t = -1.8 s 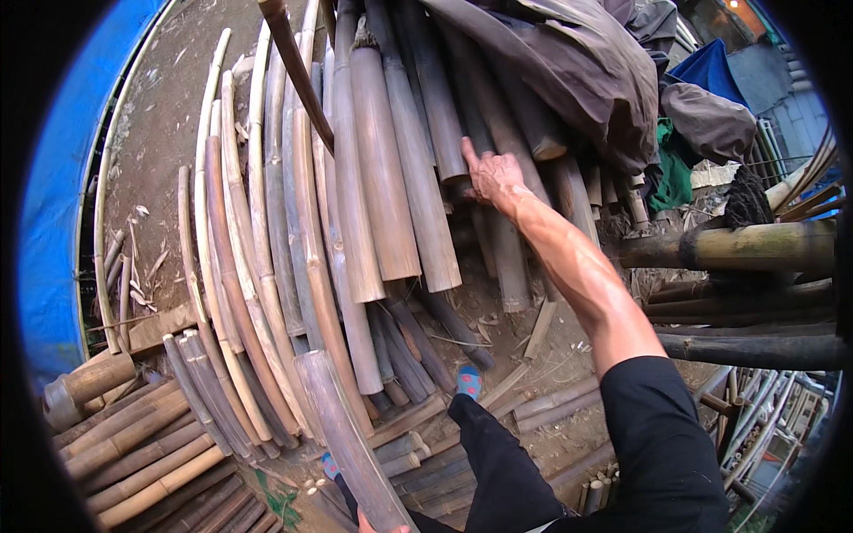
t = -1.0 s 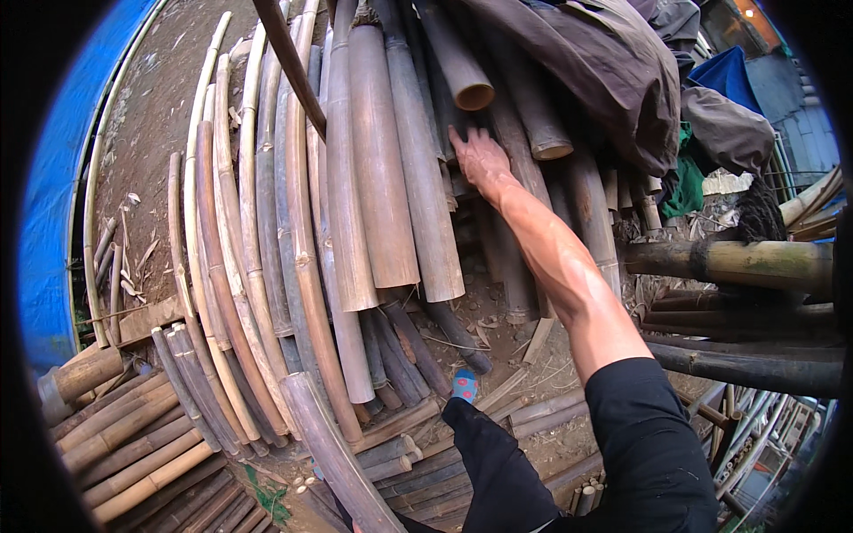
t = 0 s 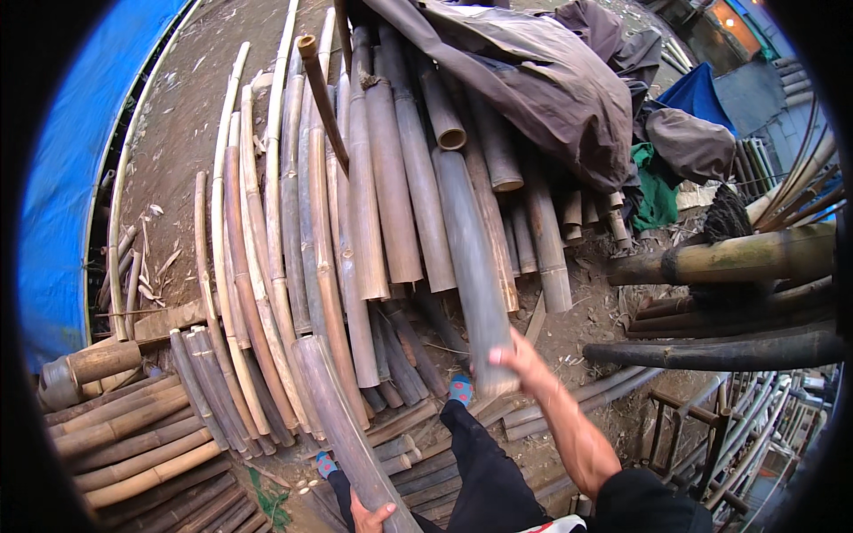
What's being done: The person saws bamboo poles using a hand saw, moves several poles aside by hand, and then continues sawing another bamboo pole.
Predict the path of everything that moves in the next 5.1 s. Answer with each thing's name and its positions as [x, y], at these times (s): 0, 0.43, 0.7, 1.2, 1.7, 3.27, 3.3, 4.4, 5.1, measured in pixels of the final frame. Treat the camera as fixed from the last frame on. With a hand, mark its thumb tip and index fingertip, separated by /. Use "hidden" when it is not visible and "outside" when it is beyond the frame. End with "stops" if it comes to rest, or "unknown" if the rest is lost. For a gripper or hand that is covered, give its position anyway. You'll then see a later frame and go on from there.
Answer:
gray-brown bamboo pole: [346, 440] [278, 466] outside outside outside outside outside outside outside
dark gray bamboo pole: [473, 266] [542, 348] [502, 366] [358, 376] [272, 415] outside outside outside outside
left hand: [394, 506]/[371, 478] [320, 519]/[288, 498] outside outside outside outside outside [324, 527]/[338, 524] [334, 524]/[346, 524]
right hand: [493, 353]/[482, 332] [557, 463]/[576, 420] [569, 444]/[573, 400] [442, 416]/[408, 373] [273, 458]/[252, 425] outside outside outside outside

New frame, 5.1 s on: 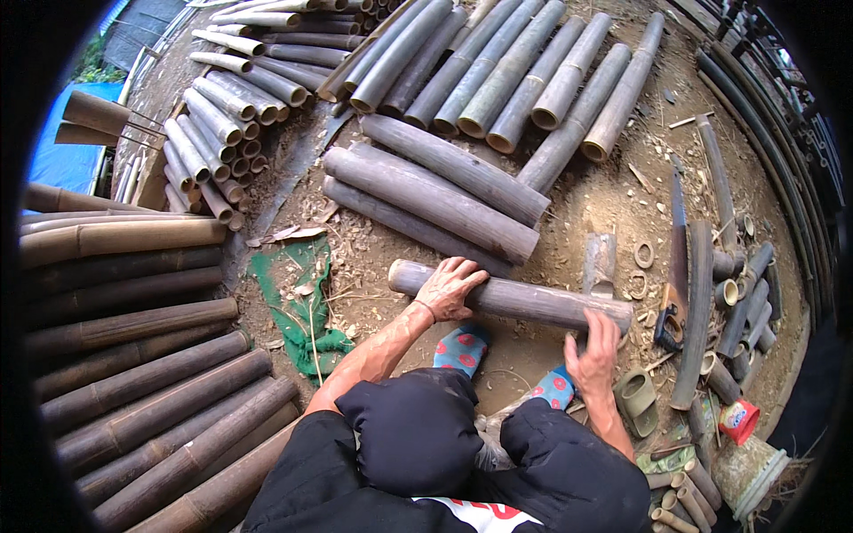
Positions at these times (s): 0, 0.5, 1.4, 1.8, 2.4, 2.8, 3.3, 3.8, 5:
gray-brown bamboo pole: [509, 297] [494, 301] hidden hidden hidden [508, 290] [503, 285] [516, 192] [516, 297]
thick purplish bamboo pole: [429, 203] [437, 206] [496, 287] [486, 275] [506, 287] [435, 211] [492, 229] stops
notched bamboo support block: [598, 277] [598, 277] [598, 277] [598, 277] [598, 277] [598, 277] [598, 277] [596, 289] [601, 318]
left hand: [467, 313]/[487, 273] [444, 298]/[452, 274] [387, 247]/[387, 248] [366, 252]/[370, 257] [363, 251]/[365, 256] [329, 211]/[335, 208] [441, 278]/[453, 274] [476, 241]/[485, 104] [536, 314]/[563, 267]
right hand: [574, 339]/[590, 311] [522, 270]/[529, 227] [608, 333]/[606, 277] [535, 344]/[551, 307] [597, 314]/[601, 270] [503, 273]/[515, 225] [569, 312]/[578, 266] [571, 336]/[610, 319] [550, 407]/[572, 386]

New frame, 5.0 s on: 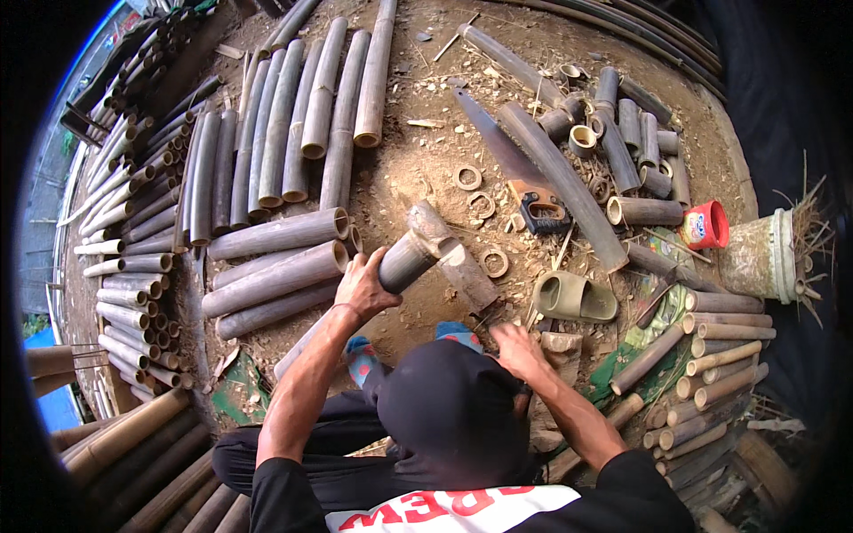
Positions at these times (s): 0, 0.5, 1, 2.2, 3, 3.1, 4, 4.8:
gray-brown bamboo pole: [357, 300] [371, 311] [255, 280] [401, 292] stops
thick purplish bamboo pole: [275, 280] [275, 280] [275, 280] [329, 291] [375, 287] [372, 287] [359, 287] [306, 285]
hand saw with orange and black handle: [513, 160] [513, 163] [512, 162] [512, 162] [512, 162] [520, 169] [548, 334] [569, 274]
left hand: [394, 299]/[387, 249] [441, 289]/[427, 242] [126, 246]/[157, 222] [241, 306]/[266, 312] [264, 320]/[278, 329] [263, 321]/[277, 329] [258, 323]/[269, 329] [221, 293]/[216, 298]
right hand: [487, 360]/[496, 329] [528, 246]/[539, 217] [486, 370]/[480, 349] [452, 260]/[400, 227] [554, 255]/[558, 221] [557, 250]/[555, 216] [565, 431]/[573, 397] [611, 379]/[624, 348]

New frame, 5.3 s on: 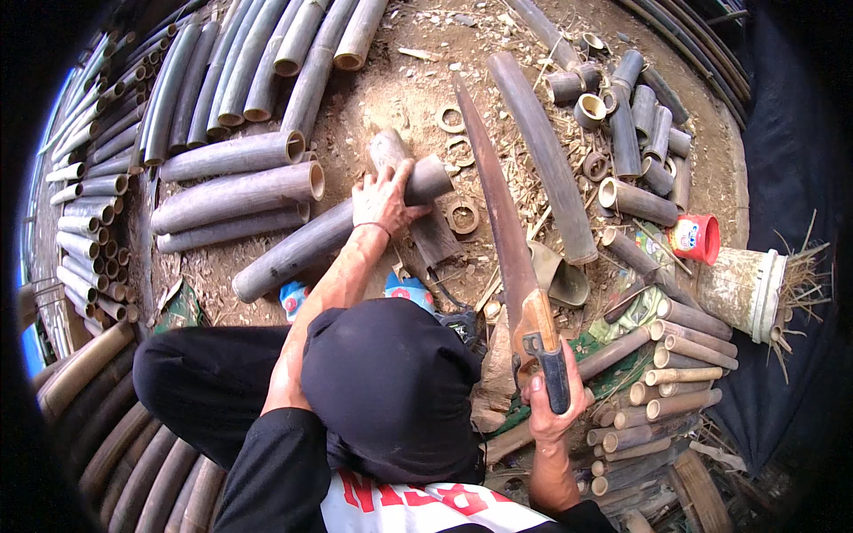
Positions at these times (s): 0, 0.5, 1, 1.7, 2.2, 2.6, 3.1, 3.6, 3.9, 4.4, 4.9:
hand saw with orange and black handle: [513, 253] [480, 236] [468, 255] [439, 210] [459, 254] [441, 213] [456, 243] [463, 271] [439, 186] [441, 202] [468, 251]
left hand: [426, 213]/[411, 163] [422, 179]/[396, 174] [425, 183]/[398, 179] [427, 182]/[401, 180] [412, 211]/[402, 177] [415, 208]/[406, 170] [410, 211]/[402, 169] [409, 213]/[404, 170] [413, 212]/[409, 169] [410, 213]/[407, 169] [407, 214]/[391, 170]
right hand: [535, 380]/[558, 342] [513, 349]/[528, 301] [501, 363]/[515, 323] [480, 326]/[496, 281] [491, 364]/[508, 322] [484, 328]/[501, 284] [486, 345]/[504, 304] [503, 381]/[517, 342] [469, 287]/[484, 247] [474, 313]/[489, 268] [494, 355]/[508, 315]

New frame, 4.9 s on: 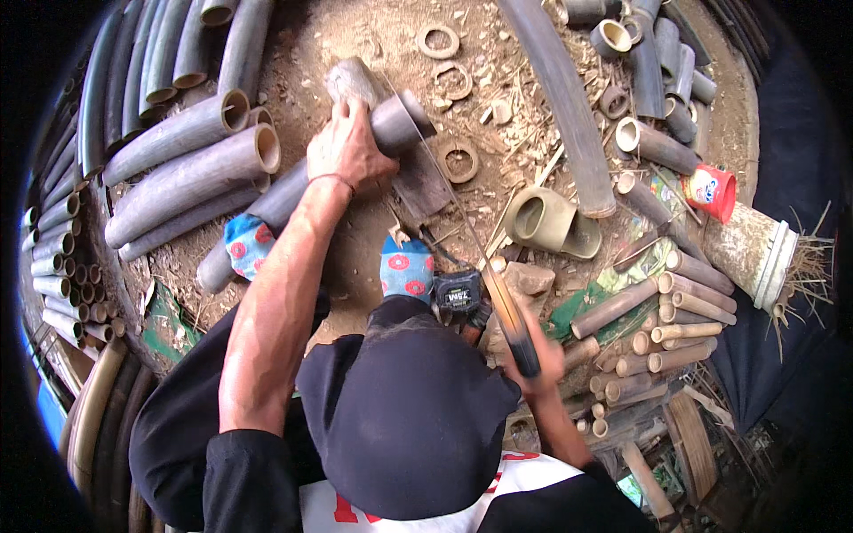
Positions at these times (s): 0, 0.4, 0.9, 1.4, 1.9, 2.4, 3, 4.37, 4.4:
gray-brown bamboo pole: [301, 183] [303, 183] [300, 181] [293, 180] [293, 180] [298, 175] [325, 166] [295, 177] [294, 178]
hand saw with orange and black handle: [473, 233] [430, 154] [453, 196] [466, 225] [471, 229] [461, 199] [511, 280] [485, 264] [487, 270]
left hand: [387, 164]/[361, 111] [390, 163]/[372, 111] [386, 163]/[369, 107] [382, 158]/[366, 103] [380, 153]/[363, 97] [381, 149]/[358, 97] [386, 146]/[365, 93] [389, 152]/[366, 101] [388, 151]/[365, 100]
right hand: [502, 331]/[519, 288] [474, 272]/[491, 220] [483, 299]/[499, 254] [495, 323]/[513, 279] [504, 329]/[519, 286] [500, 307]/[514, 264] [540, 398]/[550, 362] [518, 375]/[542, 329] [521, 380]/[543, 334]

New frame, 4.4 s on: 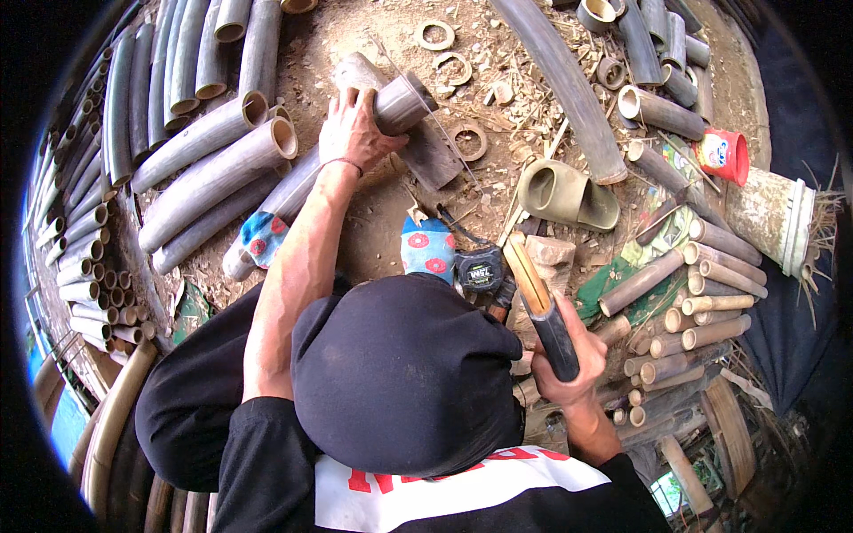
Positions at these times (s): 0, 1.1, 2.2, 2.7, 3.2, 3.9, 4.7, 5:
gray-brown bamboo pole: [313, 169] [312, 168] [190, 383] [135, 276] [178, 172] [183, 165] [174, 171] [174, 171]
dark gray bamboo pole: [566, 77] [566, 77] [566, 77] [566, 77] [566, 77] [566, 77] [544, 20] [393, 11]
hand saw with orange and black handle: [489, 211] [500, 224] [461, 73] [449, 72] stops
left hand: [400, 139]/[374, 95] [390, 140]/[372, 92] [229, 419]/[199, 357] [165, 258]/[109, 192] [201, 160]/[192, 123] [151, 246]/[140, 222] [203, 247]/[195, 219] [216, 155]/[268, 156]
right hand: [544, 344]/[560, 289] [546, 335]/[556, 288] [485, 195]/[494, 161] [564, 418]/[563, 376] outside [556, 512]/[504, 481] [615, 29]/[519, 12] [447, 13]/[362, 26]

